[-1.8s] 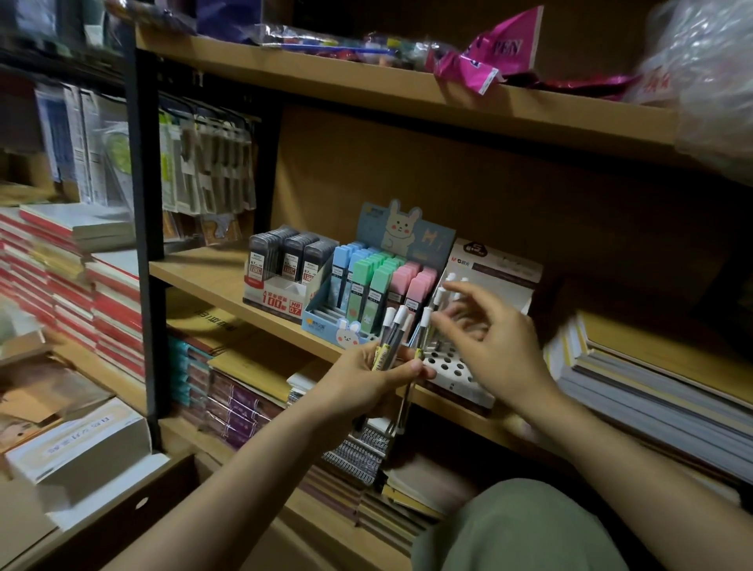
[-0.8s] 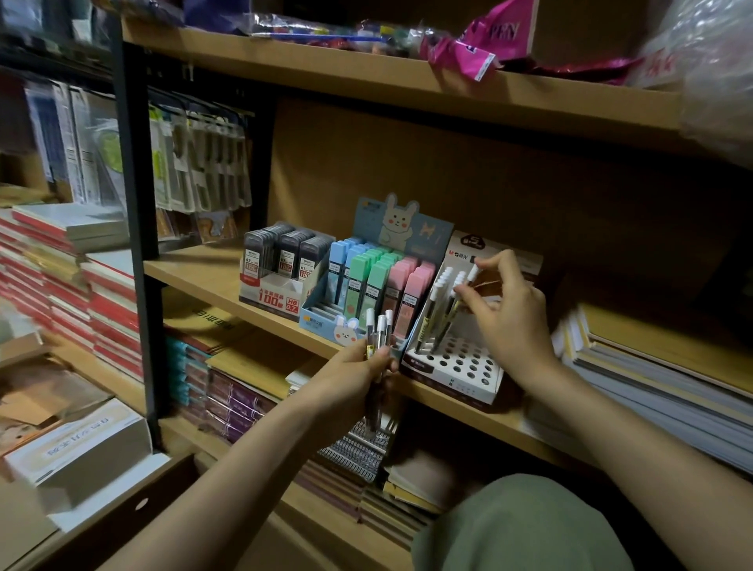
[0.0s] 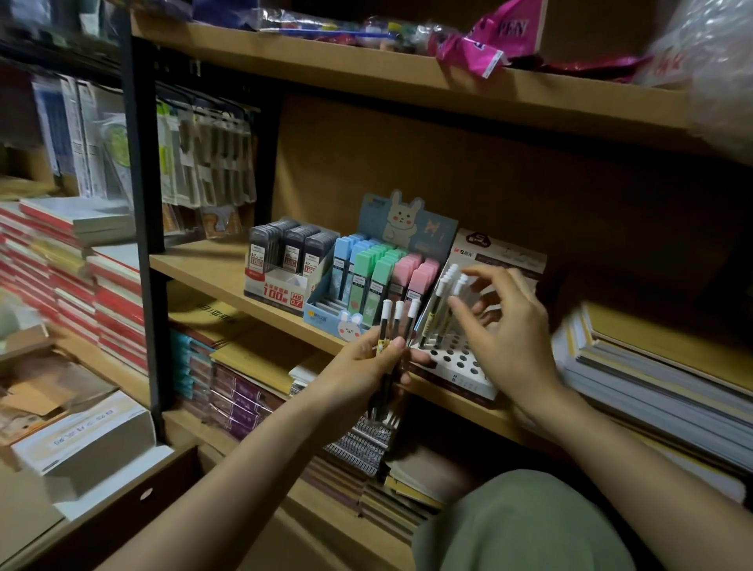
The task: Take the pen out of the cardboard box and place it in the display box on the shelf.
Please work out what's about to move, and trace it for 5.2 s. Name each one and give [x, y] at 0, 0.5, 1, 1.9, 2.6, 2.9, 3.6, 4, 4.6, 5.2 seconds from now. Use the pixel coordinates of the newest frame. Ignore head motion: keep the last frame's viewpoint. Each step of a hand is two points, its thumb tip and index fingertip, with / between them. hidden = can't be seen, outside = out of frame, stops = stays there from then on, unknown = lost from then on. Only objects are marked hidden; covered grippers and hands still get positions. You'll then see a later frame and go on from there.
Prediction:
white-capped pen: [401, 350] [421, 331] [464, 309] [448, 312] [448, 312] [448, 312] [448, 312] [448, 312] hidden hidden
white-capped pen: [391, 351] [394, 353] [402, 341] [404, 341] [502, 284] [483, 289] [464, 305] [468, 302] hidden hidden
white-capped pen: [381, 347] [384, 350] [392, 340] [396, 340] [405, 330] [410, 332] [404, 334] [409, 338] [464, 318] [481, 299]
left hand: [404, 338]/[419, 336] [406, 347]/[419, 347] [407, 337]/[424, 337] [424, 349]/[433, 329] [419, 334]/[437, 333] [413, 336]/[428, 345] [408, 340]/[422, 343] [417, 344]/[435, 338] [448, 352]/[453, 339] [443, 399]/[448, 348]
right hand: [449, 300]/[458, 272] [434, 312]/[439, 285] [479, 287]/[485, 264] [452, 303]/[463, 263] [507, 262]/[522, 236] [482, 271]/[495, 255] [474, 272]/[475, 269] [485, 269]/[483, 249] [474, 294]/[484, 271] [488, 279]/[501, 267]

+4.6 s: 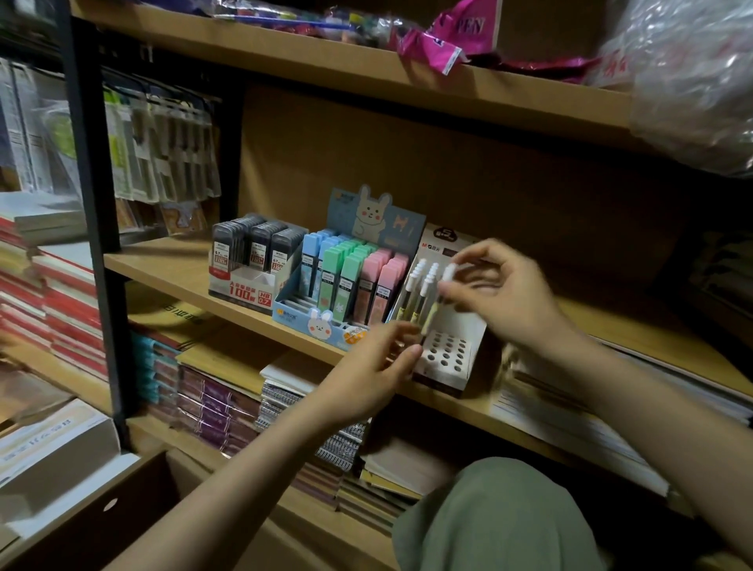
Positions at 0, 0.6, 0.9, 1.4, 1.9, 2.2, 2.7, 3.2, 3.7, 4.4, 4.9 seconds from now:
white-capped pen: [431, 313] [448, 293] [440, 295] [436, 299] hidden hidden hidden hidden hidden hidden hidden
white-capped pen: hidden hidden hidden hidden outside outside outside outside outside [297, 396] [393, 351]
white-capped pen: hidden hidden hidden hidden outside outside outside outside outside [281, 420] [334, 368]
white-capped pen: hidden hidden hidden hidden outside outside outside outside outside [227, 436] [304, 367]
white-capped pen: hidden hidden hidden hidden outside outside outside outside outside [235, 439] [291, 378]
left hand: [416, 347]/[422, 334] [413, 392]/[417, 342] [407, 393]/[417, 342] [404, 394]/[416, 341] outside outside outside outside outside [280, 401]/[288, 396] [334, 344]/[339, 352]
right hand: [440, 289]/[449, 266] [455, 274]/[466, 262] [445, 272]/[453, 263] [446, 277]/[452, 256] [252, 508]/[260, 504] outside outside outside outside [283, 429]/[274, 398] [385, 373]/[372, 341]

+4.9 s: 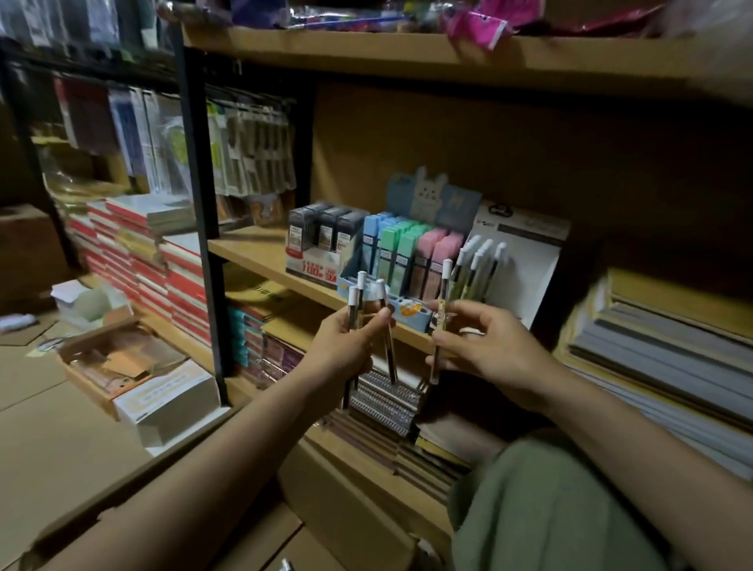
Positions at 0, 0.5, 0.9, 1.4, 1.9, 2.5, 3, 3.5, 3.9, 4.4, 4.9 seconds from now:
white-capped pen: [441, 318] [505, 258] [495, 269] [486, 277] [487, 275] [487, 272] [487, 272] hidden hidden hidden hidden
white-capped pen: [387, 331] [428, 329] [424, 338] [424, 337] [440, 337] [501, 262] [495, 271] [487, 271] hidden hidden hidden
white-capped pen: [358, 321] [407, 308] [404, 315] [404, 312] [408, 307] [408, 305] [420, 309] [412, 288] [438, 292] [449, 277] [496, 260]
white-capped pen: [351, 338] [401, 321] [399, 327] [399, 327] [400, 325] [404, 326] [413, 330] [402, 321] [421, 324] [413, 321] [411, 311]
left hand: [387, 309]/[392, 319] [438, 320]/[439, 322] [434, 324]/[436, 323] [434, 321]/[437, 324] [446, 315]/[451, 315] [422, 314]/[437, 302] [430, 320]/[447, 306] [419, 310]/[435, 300] [444, 315]/[460, 312] [431, 311]/[449, 308] [420, 320]/[436, 299]
right hand: [432, 337]/[422, 309] [493, 271]/[494, 260] [493, 286]/[504, 237] [496, 266]/[496, 241] [447, 284]/[449, 257] [516, 225]/[524, 216] [505, 239]/[513, 232] [494, 256]/[497, 259] [448, 266]/[465, 236] [463, 259]/[480, 234] [506, 241]/[527, 217]

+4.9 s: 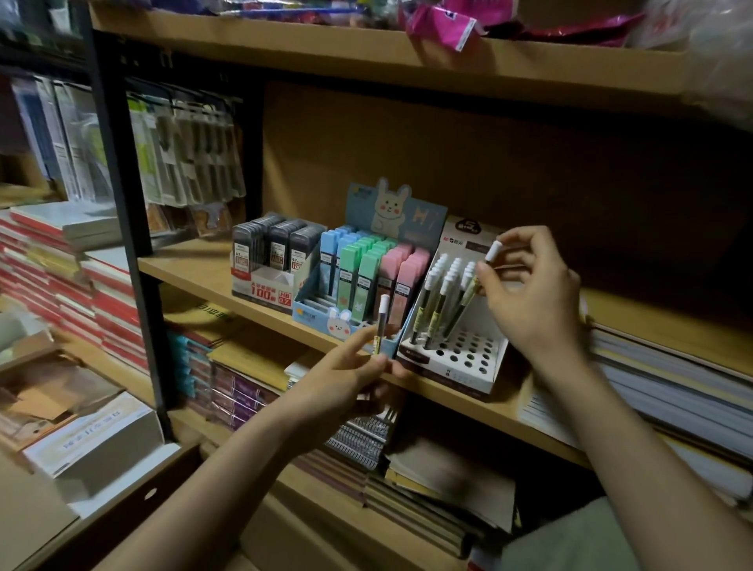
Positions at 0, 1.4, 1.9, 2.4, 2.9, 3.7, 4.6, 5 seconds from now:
white-capped pen: [376, 344] [433, 331] [477, 310] [459, 314] [453, 320] hidden hidden hidden
white-capped pen: hidden hidden hidden hidden hidden outside outside [247, 543]
white-capped pen: hidden hidden hidden hidden hidden outside outside [250, 548]
left hand: [386, 354]/[404, 329] [418, 356]/[434, 348] [417, 399]/[432, 343] [418, 407]/[433, 342] [414, 413]/[434, 343] outside outside outside/[212, 567]
right hand: [477, 264]/[499, 238] [449, 310]/[458, 281] [496, 289]/[514, 260] [467, 295]/[473, 276] [458, 301]/[461, 284] outside outside [235, 552]/[225, 567]

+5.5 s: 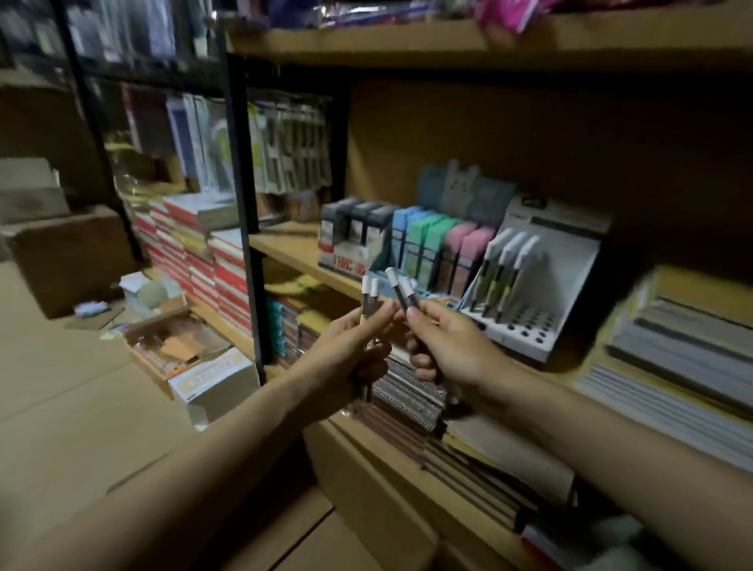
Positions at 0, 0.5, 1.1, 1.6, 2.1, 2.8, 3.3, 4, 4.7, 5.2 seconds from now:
white-capped pen: [407, 310] [521, 241] [559, 246] [547, 265] [541, 267] [536, 268] [532, 268] hidden hidden hidden
white-capped pen: [420, 320] [428, 291] [459, 314] [455, 323] [455, 321] [469, 312] [574, 245] [544, 262] [536, 269] hidden
white-capped pen: [372, 324] [410, 286] [443, 311] [442, 312] [442, 311] [443, 302] [448, 309] [454, 305] [453, 306] [485, 298]
white-capped pen: [364, 323] [401, 284] [437, 309] [438, 311] [437, 311] [435, 301] [440, 308] [447, 304] [445, 305] [461, 305]
left hand: [395, 301]/[408, 310] [430, 264]/[436, 275] [465, 306]/[475, 311] [465, 310]/[474, 308] [462, 309]/[469, 307] [480, 302]/[480, 303] [459, 303]/[476, 293] [460, 311]/[475, 302] [460, 307]/[476, 302] [475, 296]/[507, 300]
right hand: [405, 311]/[389, 315] [517, 232]/[490, 230] [559, 226]/[582, 186] [547, 251]/[560, 219] [552, 235]/[549, 221] [493, 258]/[497, 233] [597, 217]/[603, 198] [559, 237]/[561, 229] [554, 234]/[559, 217] [494, 262]/[497, 241]

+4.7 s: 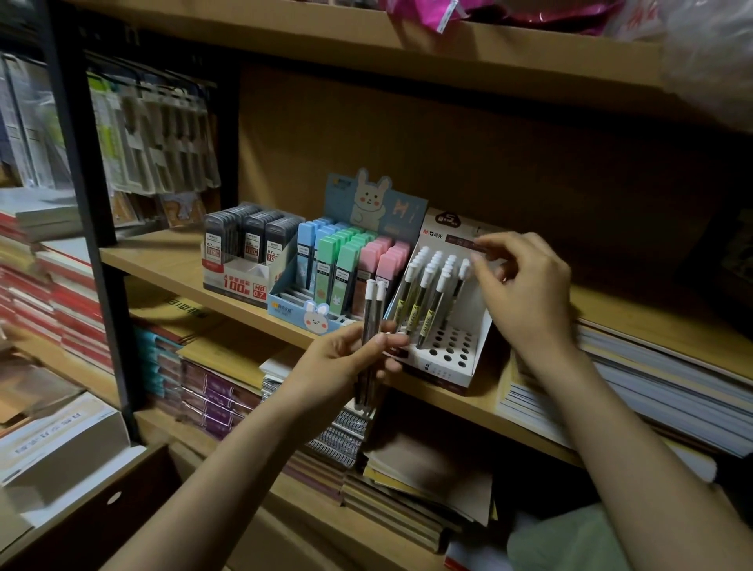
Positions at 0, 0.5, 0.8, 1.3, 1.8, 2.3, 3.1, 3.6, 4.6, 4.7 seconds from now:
white-capped pen: [374, 337] [411, 330] [478, 280] [464, 288] [452, 299] hidden hidden hidden hidden hidden
white-capped pen: [365, 336] [385, 338] [370, 325] [375, 329] [380, 328] [401, 324] [465, 288] [447, 303] [457, 298] [457, 298]
left hand: [382, 338]/[399, 330] [400, 328]/[432, 328] [380, 324]/[405, 334] [380, 336]/[404, 336] [386, 342]/[401, 338] [407, 344]/[411, 331] [417, 400]/[422, 341] [408, 401]/[421, 340] [396, 321]/[401, 288] [421, 295]/[413, 259]
right hand: [473, 255]/[476, 238] [418, 289]/[420, 264] [488, 251]/[500, 228] [469, 268]/[477, 257] [457, 280]/[461, 268] [416, 304]/[425, 264] [469, 267]/[486, 239] [454, 285]/[459, 260] [483, 285]/[472, 239] [473, 298]/[464, 242]

